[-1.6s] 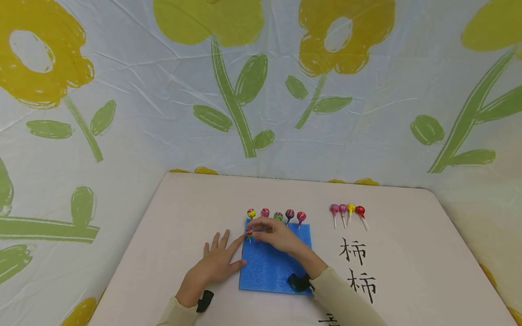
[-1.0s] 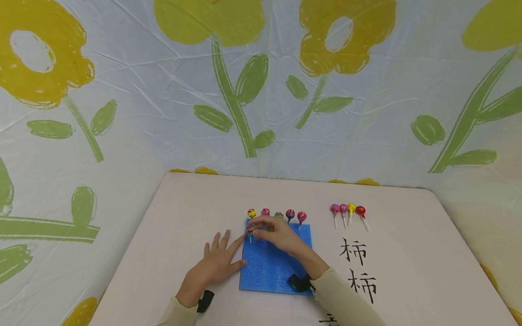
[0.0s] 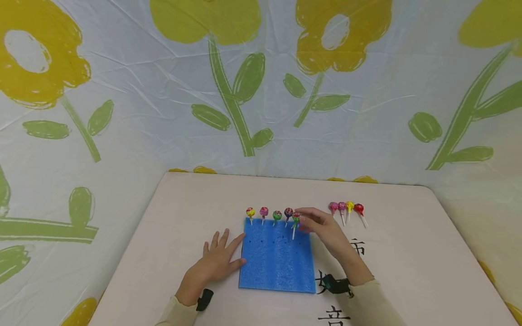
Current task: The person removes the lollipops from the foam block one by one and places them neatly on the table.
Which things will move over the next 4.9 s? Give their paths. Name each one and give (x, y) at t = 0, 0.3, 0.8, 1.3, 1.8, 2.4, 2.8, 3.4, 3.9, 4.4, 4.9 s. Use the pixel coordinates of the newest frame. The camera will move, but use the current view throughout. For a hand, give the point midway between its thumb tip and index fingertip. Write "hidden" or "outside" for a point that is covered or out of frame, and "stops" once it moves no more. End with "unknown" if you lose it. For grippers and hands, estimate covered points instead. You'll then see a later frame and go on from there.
green lollipop: (295, 222) (318, 216) (354, 204) (370, 205) stops
right hand: (307, 215) (329, 210) (366, 199) (381, 200) (378, 203) (378, 204) (380, 204) (373, 199) (346, 202) (322, 206) (310, 211)

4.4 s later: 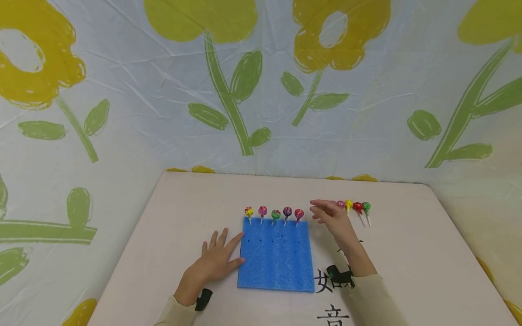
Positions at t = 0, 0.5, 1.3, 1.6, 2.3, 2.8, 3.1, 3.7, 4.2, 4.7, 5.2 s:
reddish-pink lollipop: (299, 216) (299, 215) (299, 215) (302, 212) (332, 214) (339, 222) (339, 226) stops
right hand: (321, 205) (309, 210) (309, 212) (313, 208) (344, 208) (349, 217) (348, 221) (347, 224) (349, 225) (350, 223) (331, 216)

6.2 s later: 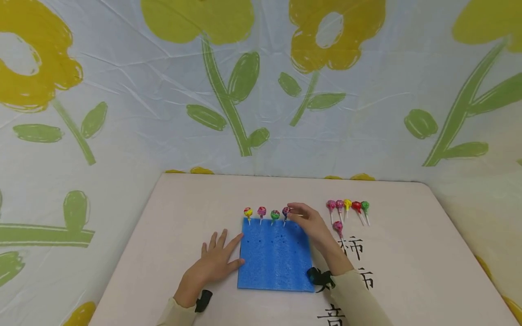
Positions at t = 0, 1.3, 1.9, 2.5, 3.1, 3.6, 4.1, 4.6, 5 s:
purple lollipop: (286, 213) (287, 212) (298, 208) (327, 210) (352, 220) (350, 225) (347, 227) stops
right hand: (298, 210) (297, 209) (309, 206) (339, 206) (364, 213) (359, 221) stops

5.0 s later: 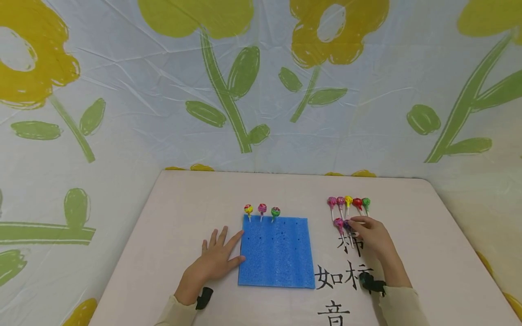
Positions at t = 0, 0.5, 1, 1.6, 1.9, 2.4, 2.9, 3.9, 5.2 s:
green lollipop: (276, 214) (276, 214) (276, 214) (276, 214) (276, 214) (276, 214) (275, 213) (280, 211) (341, 214)
right hand: (359, 220) (354, 215) (331, 213) (306, 208) (295, 206) (286, 209) (285, 211) (292, 206) (356, 208)

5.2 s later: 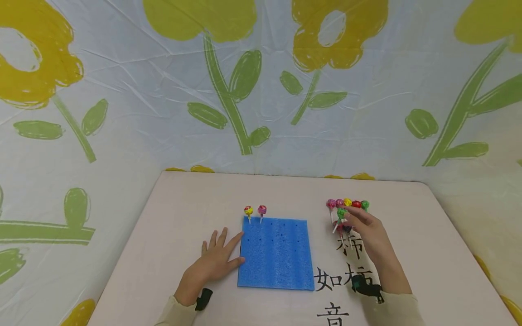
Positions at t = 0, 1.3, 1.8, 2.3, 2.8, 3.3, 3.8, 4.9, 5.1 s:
green lollipop: (340, 216) (356, 227) stops
right hand: (355, 210) (367, 222) (366, 223) (366, 222) (367, 219) (342, 207) (307, 205) (272, 208) (272, 208)

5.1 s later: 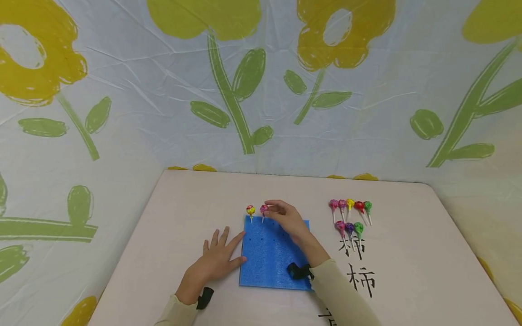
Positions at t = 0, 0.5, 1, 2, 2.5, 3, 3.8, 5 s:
pink lollipop: (264, 211) (265, 211) (265, 210) (276, 208) (308, 210) (348, 214) (371, 230) (368, 231)
right hand: (274, 208) (274, 209) (274, 209) (287, 204) (319, 207) (361, 211) (382, 226) (379, 226)

